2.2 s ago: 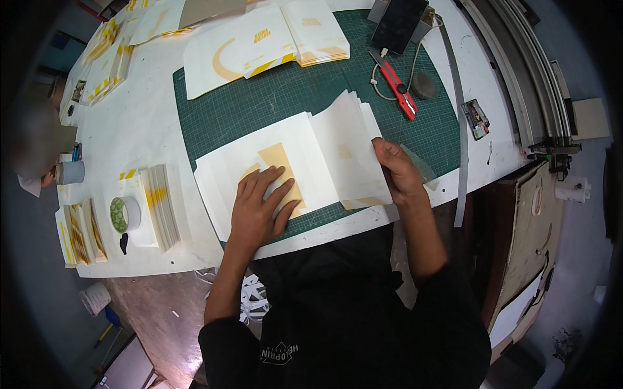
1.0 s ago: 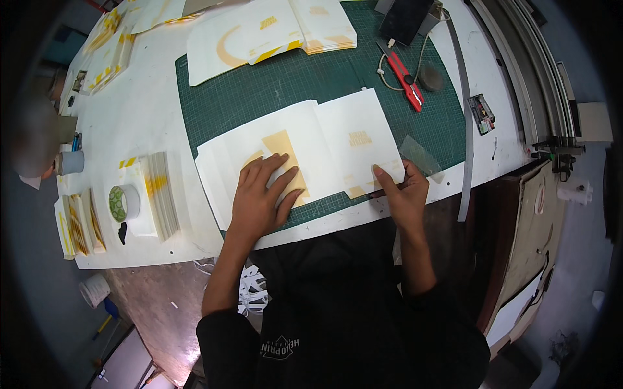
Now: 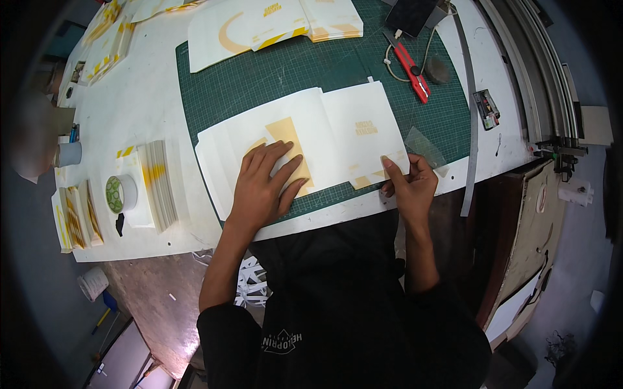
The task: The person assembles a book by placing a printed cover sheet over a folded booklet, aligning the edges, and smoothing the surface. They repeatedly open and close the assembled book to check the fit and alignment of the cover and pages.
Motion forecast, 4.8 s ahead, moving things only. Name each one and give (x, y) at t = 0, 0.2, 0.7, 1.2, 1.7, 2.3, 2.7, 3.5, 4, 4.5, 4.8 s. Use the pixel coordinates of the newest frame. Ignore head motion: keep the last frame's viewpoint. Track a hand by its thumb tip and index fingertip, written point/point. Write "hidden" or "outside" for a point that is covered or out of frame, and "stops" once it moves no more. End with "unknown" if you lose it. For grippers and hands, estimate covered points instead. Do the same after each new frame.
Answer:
right hand: (385, 160)/(393, 157) (385, 161)/(393, 157) (377, 165)/(395, 157) (376, 166)/(393, 158) (375, 166)/(392, 158) (375, 166)/(390, 159) (375, 166)/(391, 159) (321, 204)/(313, 192) (328, 180)/(325, 155) (331, 190)/(320, 169) (320, 206)/(313, 189)

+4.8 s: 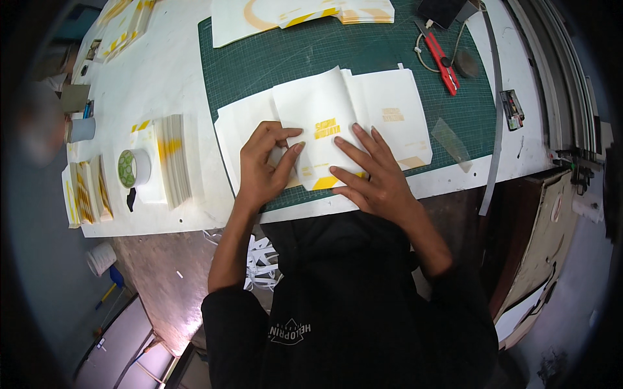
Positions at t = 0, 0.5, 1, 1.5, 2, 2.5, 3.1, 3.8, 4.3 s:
stack of white sheets with yellow print: (322, 129) (320, 131) (325, 126) (331, 129) (330, 129) (332, 127) (321, 131) (311, 137) (310, 134)
left hand: (298, 147)/(298, 133) (293, 148)/(277, 107) (314, 162)/(309, 132) (353, 178)/(363, 159) (353, 173)/(364, 161) (259, 153)/(233, 141) (229, 152)/(211, 158) (223, 146)/(220, 147) (236, 154)/(227, 150)
right hand: (340, 190)/(335, 172) (355, 182)/(356, 161) (418, 146)/(423, 134) (419, 161)/(434, 145) (408, 175)/(420, 154) (408, 143)/(432, 140) (402, 136)/(421, 143) (399, 132)/(424, 131) (277, 120)/(275, 73)

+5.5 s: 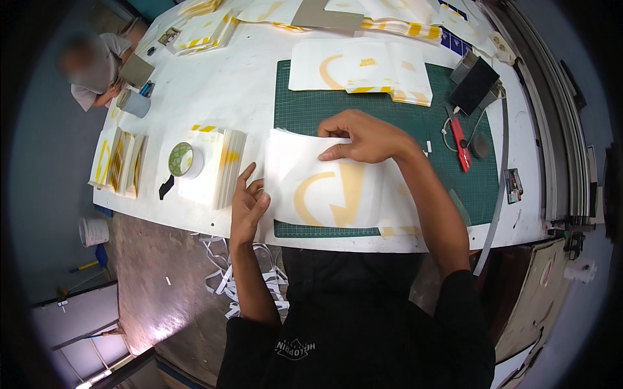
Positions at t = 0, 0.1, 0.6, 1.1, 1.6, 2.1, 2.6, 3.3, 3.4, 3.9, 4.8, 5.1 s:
stack of white sheets with yellow print: (349, 185) (348, 185) (345, 194) (357, 204) (391, 133) (383, 157) (382, 164) (380, 176) (381, 179) (388, 177) (380, 182) (380, 179)
left hand: (274, 190)/(253, 163) (281, 187)/(259, 161) (263, 207)/(272, 190) (276, 224)/(304, 203) (349, 103)/(365, 75) (265, 147)/(261, 134) (299, 162)/(291, 160) (307, 177)/(296, 179) (309, 176)/(298, 178) (298, 180)/(288, 179) (281, 187)/(274, 188) (273, 186)/(282, 181)
right hand: (322, 160)/(333, 149) (323, 158)/(331, 146) (408, 240)/(403, 214) (387, 258)/(398, 223) (425, 211)/(435, 195) (452, 182)/(456, 171) (442, 185)/(446, 172) (450, 192)/(458, 184) (448, 192)/(456, 186) (448, 193)/(453, 184) (470, 193)/(466, 188) (476, 189)/(468, 182)

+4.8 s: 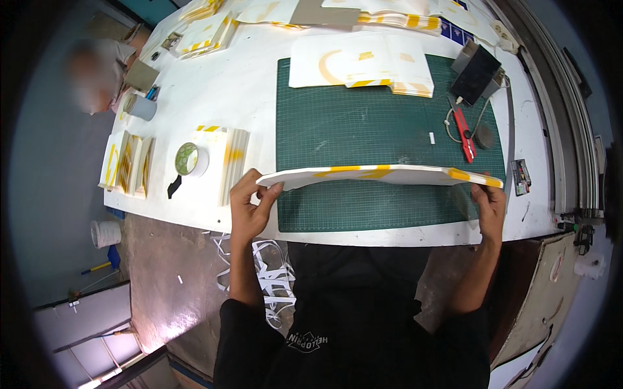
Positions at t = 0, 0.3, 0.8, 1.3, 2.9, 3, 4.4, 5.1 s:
stack of white sheets with yellow print: (380, 175) (380, 172) (376, 187) (373, 182) (375, 178) (373, 178) (370, 178) (369, 180)
left hand: (281, 184)/(275, 185) (274, 183)/(283, 178) (267, 171)/(283, 182) (287, 188)/(275, 165) (373, 138)/(362, 124) (379, 137)/(368, 124) (378, 139)/(368, 125) (371, 139)/(361, 124)
right hand: (474, 184)/(471, 179) (480, 180)/(471, 172) (492, 167)/(476, 181) (446, 189)/(453, 178) (425, 228)/(423, 216) (425, 228)/(423, 216) (395, 231)/(398, 217) (370, 223)/(366, 215)

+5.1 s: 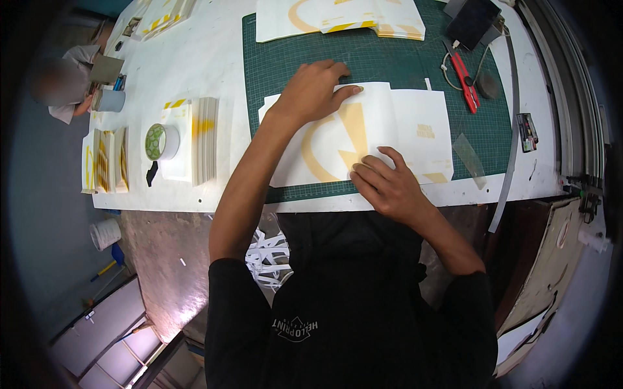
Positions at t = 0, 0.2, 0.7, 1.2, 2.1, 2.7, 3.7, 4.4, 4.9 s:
left hand: (356, 89)/(343, 74) (353, 90)/(341, 75) (351, 91)/(338, 78) (395, 89)/(384, 68) (399, 204)/(390, 181) (400, 206)/(394, 182) (285, 216)/(277, 193) (280, 213)/(277, 192) (280, 214)/(278, 191)
right hand: (363, 185)/(358, 175) (361, 184)/(356, 176) (365, 186)/(365, 177) (426, 186)/(436, 172) (443, 188)/(454, 173) (445, 186)/(455, 170) (280, 92)/(283, 94) (274, 96)/(283, 97) (274, 99)/(281, 96)

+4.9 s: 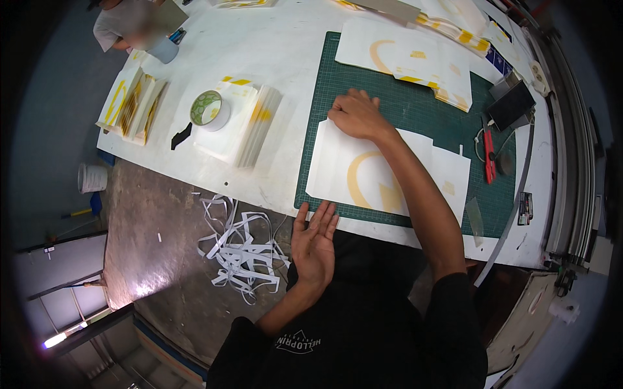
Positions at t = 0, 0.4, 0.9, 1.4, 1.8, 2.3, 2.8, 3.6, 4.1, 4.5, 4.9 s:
left hand: (311, 222)/(308, 201) (313, 230)/(305, 206) (403, 220)/(413, 209) (408, 228)/(414, 220) (411, 254)/(407, 240) (411, 251)/(412, 240) (404, 223)/(415, 210) (396, 217)/(404, 208) (390, 215)/(402, 207) (394, 214)/(410, 205) (383, 206)/(409, 205)
right hand: (333, 116)/(337, 117) (379, 107)/(379, 108) (455, 212)/(460, 205) (447, 234)/(452, 225) (451, 242)/(459, 229) (449, 242)/(458, 229) (447, 230)/(454, 221) (437, 226)/(444, 218) (439, 226)/(446, 218) (444, 216)/(456, 214) (445, 216)/(458, 214)

